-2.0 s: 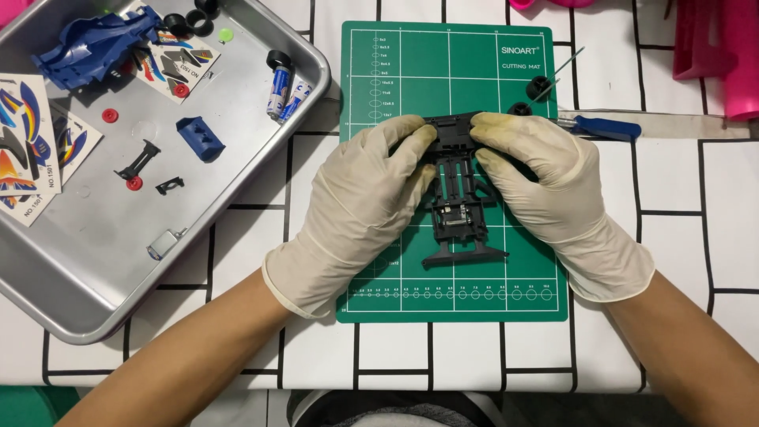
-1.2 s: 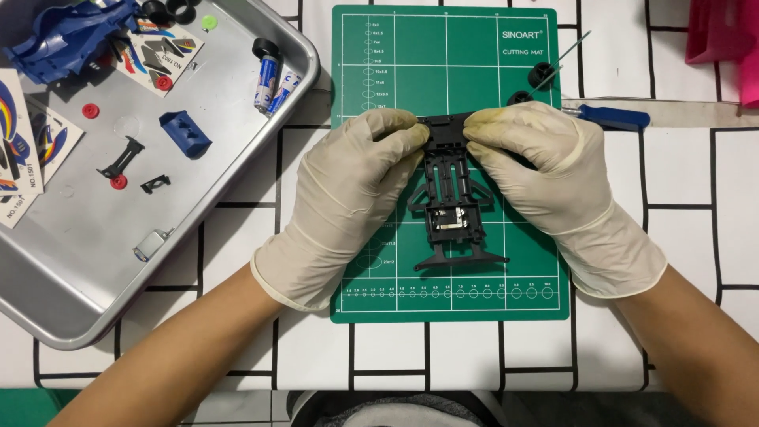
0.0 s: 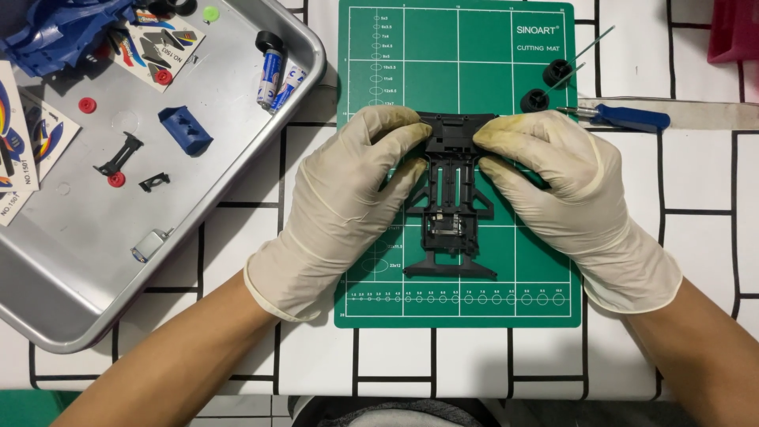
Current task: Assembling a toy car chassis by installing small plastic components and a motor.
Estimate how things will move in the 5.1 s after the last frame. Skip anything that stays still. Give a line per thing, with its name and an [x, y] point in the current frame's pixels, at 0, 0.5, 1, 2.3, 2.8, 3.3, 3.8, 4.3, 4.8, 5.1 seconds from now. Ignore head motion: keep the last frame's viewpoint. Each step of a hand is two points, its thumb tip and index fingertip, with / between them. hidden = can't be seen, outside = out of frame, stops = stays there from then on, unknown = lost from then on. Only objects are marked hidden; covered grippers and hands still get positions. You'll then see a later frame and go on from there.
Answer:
left hand: [419, 159]/[424, 125] [416, 158]/[423, 134] [419, 155]/[426, 136] [420, 160]/[427, 124] [421, 161]/[428, 142] [428, 162]/[439, 147] [425, 160]/[446, 140] [423, 155]/[434, 148] stops
right hand: [480, 151]/[480, 141] [481, 149]/[481, 141] [481, 152]/[481, 144] [479, 152]/[480, 145] [479, 155]/[472, 153] [474, 156]/[467, 152] [474, 154]/[459, 147] [472, 154]/[467, 152] [475, 154]/[476, 154] [472, 155]/[474, 156]

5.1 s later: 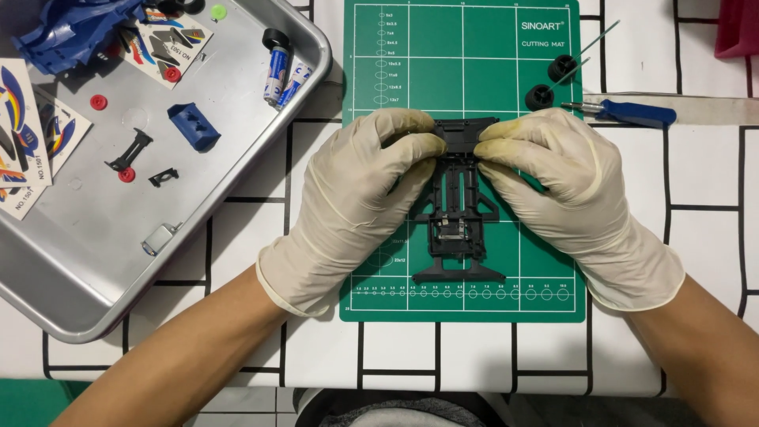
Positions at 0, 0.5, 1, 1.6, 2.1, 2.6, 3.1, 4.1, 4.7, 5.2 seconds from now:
left hand: [430, 152]/[439, 146] [434, 160]/[436, 147] [434, 162]/[436, 145] [436, 162]/[439, 144] [432, 169]/[437, 144] [437, 164]/[439, 147] [438, 162]/[440, 147] [435, 156]/[440, 137] [436, 153]/[441, 135] [438, 142]/[446, 128]
right hand: [477, 151]/[480, 151] [479, 154]/[480, 149] [484, 217]/[455, 204] [451, 228]/[451, 196] [450, 220]/[429, 176] [454, 218]/[439, 163] [468, 199]/[450, 173] [493, 166]/[485, 163] [503, 162]/[494, 164] [496, 172]/[494, 171]

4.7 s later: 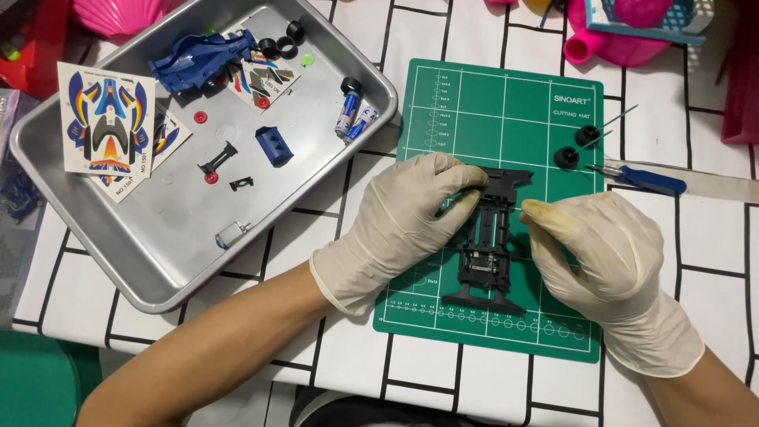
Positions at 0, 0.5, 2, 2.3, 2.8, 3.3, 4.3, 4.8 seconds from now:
small silver electric motor: [230, 235] [230, 235] [399, 232] [518, 225] [535, 231] [564, 212] [556, 210] [566, 204]
blue toy car body shell: [202, 62] [202, 62] [202, 62] [202, 62] [202, 62] [219, 60] [156, 61] [167, 80]
left hand: [476, 192]/[482, 178] [484, 183]/[492, 172] [399, 237]/[419, 213] [524, 227]/[521, 203] [507, 251]/[509, 210] [230, 101]/[208, 68] [166, 96]/[144, 90] [280, 63]/[279, 54]
right hand: [534, 206]/[527, 207] [528, 213]/[528, 212] [568, 203]/[567, 208] [516, 297]/[551, 216] [522, 248]/[541, 220] [547, 218]/[561, 204] [543, 220]/[554, 200] [553, 211]/[562, 194]

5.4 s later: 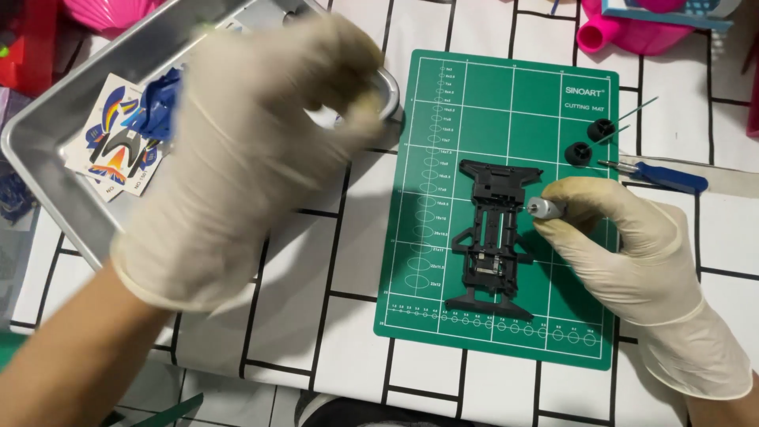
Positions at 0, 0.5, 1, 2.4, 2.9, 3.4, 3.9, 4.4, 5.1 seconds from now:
small silver electric motor: [546, 209] [541, 204] [548, 214] [530, 231] [534, 235] [529, 241] [528, 247] [522, 253] [513, 254]
tiny white pinion gear: hidden [509, 204] hidden [504, 228] [501, 232] [498, 249] [498, 245] [496, 255] [491, 256]
left hand: [355, 91]/[373, 68] [503, 219]/[514, 198] [505, 237]/[506, 211] [500, 240]/[496, 218] [495, 236]/[500, 215] [494, 250]/[496, 231] [492, 248]/[496, 229] [493, 256]/[496, 240] [489, 256]/[487, 244]
right hand: [537, 223]/[542, 203] [537, 231]/[547, 198] [546, 231]/[568, 167] [525, 244]/[543, 214] [519, 247]/[542, 219] [512, 254]/[531, 216] [513, 258]/[526, 218] [506, 267]/[509, 239] [500, 258]/[514, 240]

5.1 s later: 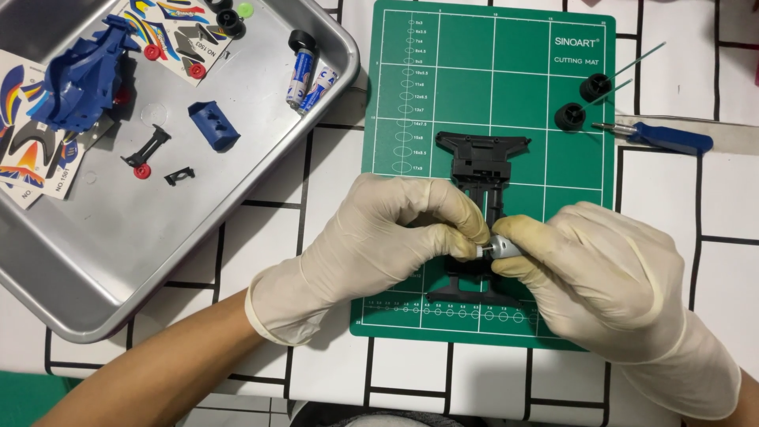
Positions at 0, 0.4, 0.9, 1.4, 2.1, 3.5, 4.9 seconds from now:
small silver electric motor: [505, 247] [501, 252] [498, 257] [497, 258] [495, 262] [492, 270] [495, 275]
tiny white pinion gear: [480, 251] [477, 255] [474, 259] [473, 259] [472, 265] [471, 269] [475, 277]
left hand: [478, 250]/[476, 238] [474, 254]/[474, 243] [474, 258]/[466, 247] [467, 255]/[464, 250] [458, 255]/[466, 257] [462, 259]/[460, 261] [456, 257]/[461, 270]
right hand: [491, 252]/[506, 230] [488, 255]/[507, 235] [485, 268]/[509, 240] [479, 264]/[505, 245] [480, 271]/[504, 251] [475, 281]/[511, 254] [474, 286]/[517, 261]

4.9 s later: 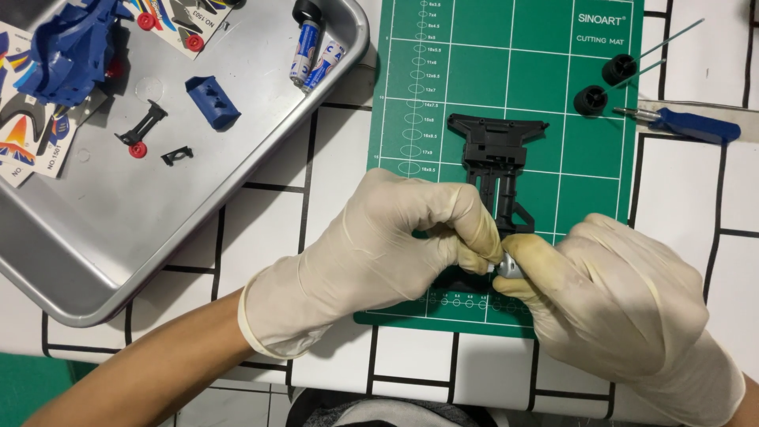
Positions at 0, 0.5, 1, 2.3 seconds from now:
small silver electric motor: [510, 267] [510, 254] [545, 226] [512, 266]
tiny white pinion gear: [491, 268] [491, 259] [525, 235] [495, 275]
left hand: [471, 247]/[478, 261] [474, 246]/[477, 255] [501, 241]/[518, 202] [525, 317]/[562, 199]
right hand: [489, 278]/[532, 253] [496, 264]/[519, 237] [529, 235]/[533, 209] [506, 278]/[511, 241]

